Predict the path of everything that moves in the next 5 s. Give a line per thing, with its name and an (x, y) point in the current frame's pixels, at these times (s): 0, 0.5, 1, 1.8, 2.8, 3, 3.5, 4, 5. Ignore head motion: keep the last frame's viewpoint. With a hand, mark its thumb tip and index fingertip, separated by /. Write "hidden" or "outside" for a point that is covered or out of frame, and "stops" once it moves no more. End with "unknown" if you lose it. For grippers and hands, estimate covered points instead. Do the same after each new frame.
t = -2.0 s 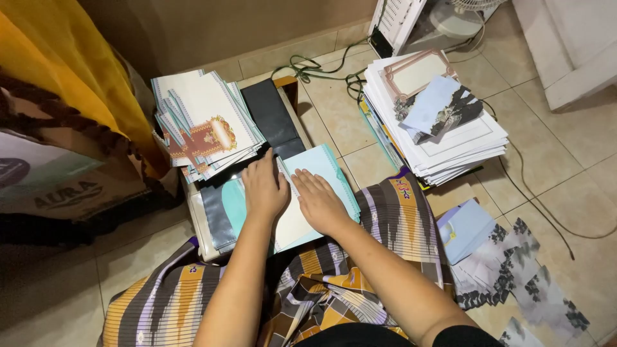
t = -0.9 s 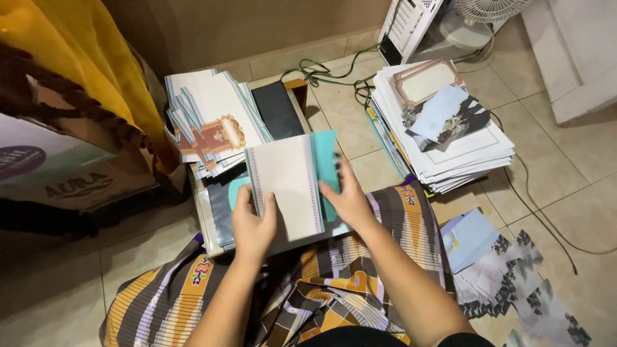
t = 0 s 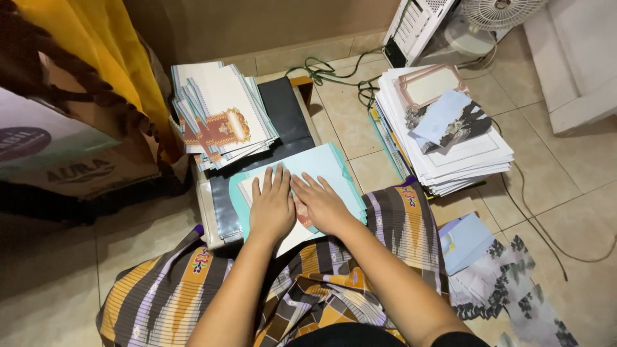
left hand: (290, 195)/(288, 173) (288, 194)/(286, 172) (289, 193)/(287, 171) (290, 193)/(286, 171) (290, 193)/(287, 171) (290, 193)/(287, 171) (291, 193)/(287, 172) (291, 193)/(286, 171) (282, 191)/(275, 171)

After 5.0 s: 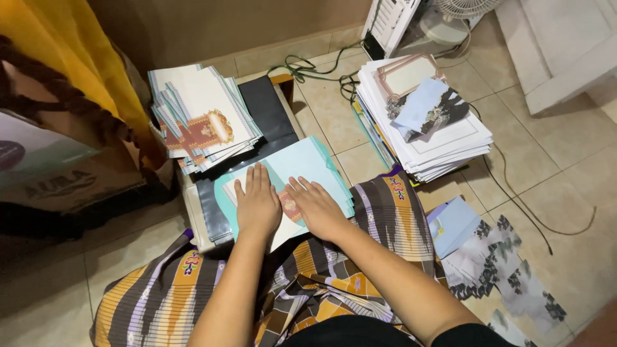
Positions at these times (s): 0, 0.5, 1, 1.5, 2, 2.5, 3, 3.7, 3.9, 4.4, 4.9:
cream and teal invitation card: (272, 208) (273, 203) (278, 194) (277, 199) (272, 203) stops
left hand: (272, 188)/(264, 168) (268, 189)/(271, 183) (285, 186)/(289, 181) (275, 186)/(274, 162) (282, 188)/(278, 168) (279, 186)/(274, 166) (278, 185)/(273, 165) (277, 185)/(270, 164) (277, 185)/(270, 164) (276, 184)/(269, 164) (278, 189)/(273, 168)
right hand: (300, 204)/(285, 185) (303, 207)/(297, 181) (308, 194)/(299, 169) (295, 208)/(288, 186) (305, 201)/(288, 183) (301, 195)/(279, 177) (296, 190)/(275, 171) (297, 194)/(277, 175) (290, 186)/(273, 167) (292, 183)/(273, 165) (293, 187)/(275, 170)

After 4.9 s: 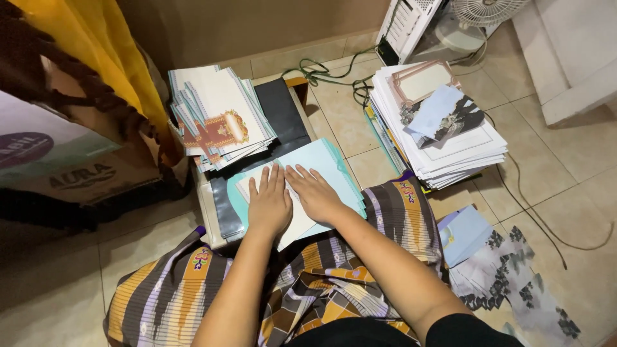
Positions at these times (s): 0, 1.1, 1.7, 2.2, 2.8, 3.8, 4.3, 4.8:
cream and teal invitation card: (279, 205) (282, 204) (279, 203) (280, 202) (281, 215) (209, 126) stops
cream and teal invitation card: (314, 163) (314, 163) (314, 163) (314, 163) (314, 163) (296, 195) stops
left hand: (286, 192)/(282, 171) (290, 193)/(287, 173) (284, 191)/(274, 170) (284, 191)/(274, 171) (312, 223)/(302, 202) (227, 146)/(219, 120) (296, 183)/(300, 189) (296, 188)/(297, 192)
right hand: (301, 190)/(283, 172) (304, 188)/(291, 170) (291, 183)/(274, 167) (297, 186)/(276, 172) (320, 192)/(302, 190) (333, 190)/(349, 173) (341, 184)/(341, 165) (304, 214)/(298, 207)

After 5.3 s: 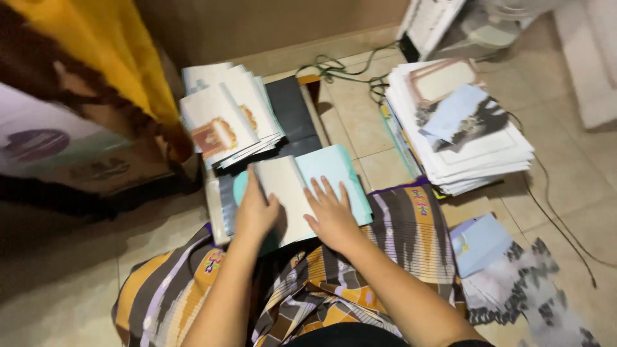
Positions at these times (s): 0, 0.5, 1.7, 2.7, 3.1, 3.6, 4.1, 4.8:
left hand: (273, 198)/(250, 166) (300, 190)/(298, 170) (297, 201)/(293, 179) (296, 183)/(291, 163) (291, 182)/(287, 162) (294, 182)/(289, 163) (295, 184)/(290, 164) (294, 199)/(291, 178)
right hand: (305, 215)/(305, 189) (316, 203)/(303, 183) (307, 188)/(294, 171) (314, 204)/(304, 185) (313, 203)/(302, 185) (311, 193)/(299, 175) (311, 182)/(292, 165) (312, 206)/(311, 190)

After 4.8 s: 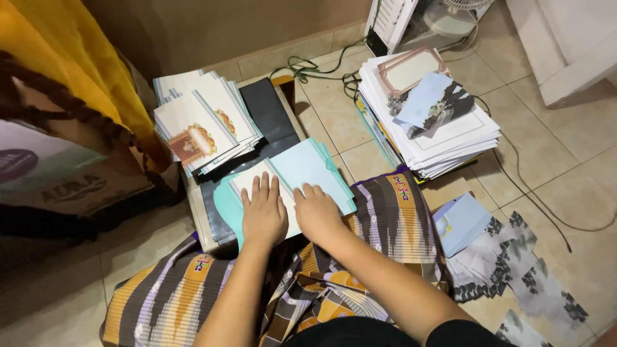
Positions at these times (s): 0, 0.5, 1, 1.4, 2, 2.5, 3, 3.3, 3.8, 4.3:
cream and teal invitation card: (268, 203) (272, 191) (272, 197) (274, 206) stops
left hand: (279, 199)/(275, 178) (293, 207)/(297, 173) (251, 190)/(223, 171) (281, 193)/(279, 167) (279, 190)/(276, 170) stops
right hand: (297, 205)/(295, 188) (304, 206)/(302, 172) (298, 199)/(298, 183) (290, 211)/(289, 194) (302, 202)/(281, 182) (295, 197)/(281, 178) (297, 200)/(283, 182) (293, 195)/(279, 176) stops

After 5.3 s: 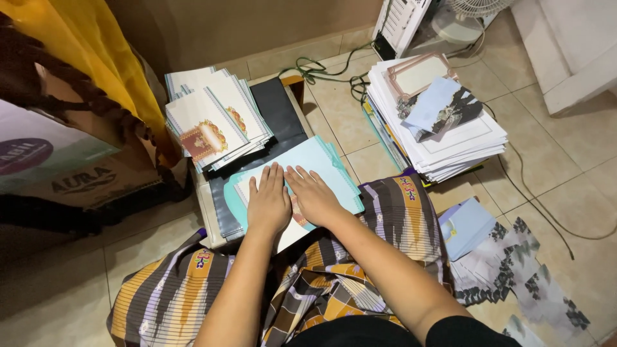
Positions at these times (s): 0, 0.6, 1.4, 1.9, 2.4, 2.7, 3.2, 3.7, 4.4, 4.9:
left hand: (285, 189)/(280, 169) (286, 189)/(281, 169) (288, 197)/(285, 176) (272, 195)/(273, 188) (286, 192)/(295, 184) (280, 193)/(284, 194) (282, 192)/(279, 177) (281, 190)/(276, 171) (278, 188)/(269, 170) (276, 186)/(269, 169)
right hand: (300, 194)/(285, 174) (301, 194)/(287, 175) (300, 192)/(285, 172) (290, 224)/(293, 191) (313, 199)/(303, 177) (304, 186)/(292, 179) (306, 205)/(286, 187) (302, 196)/(280, 179) (305, 206)/(285, 191) (298, 197)/(279, 180)

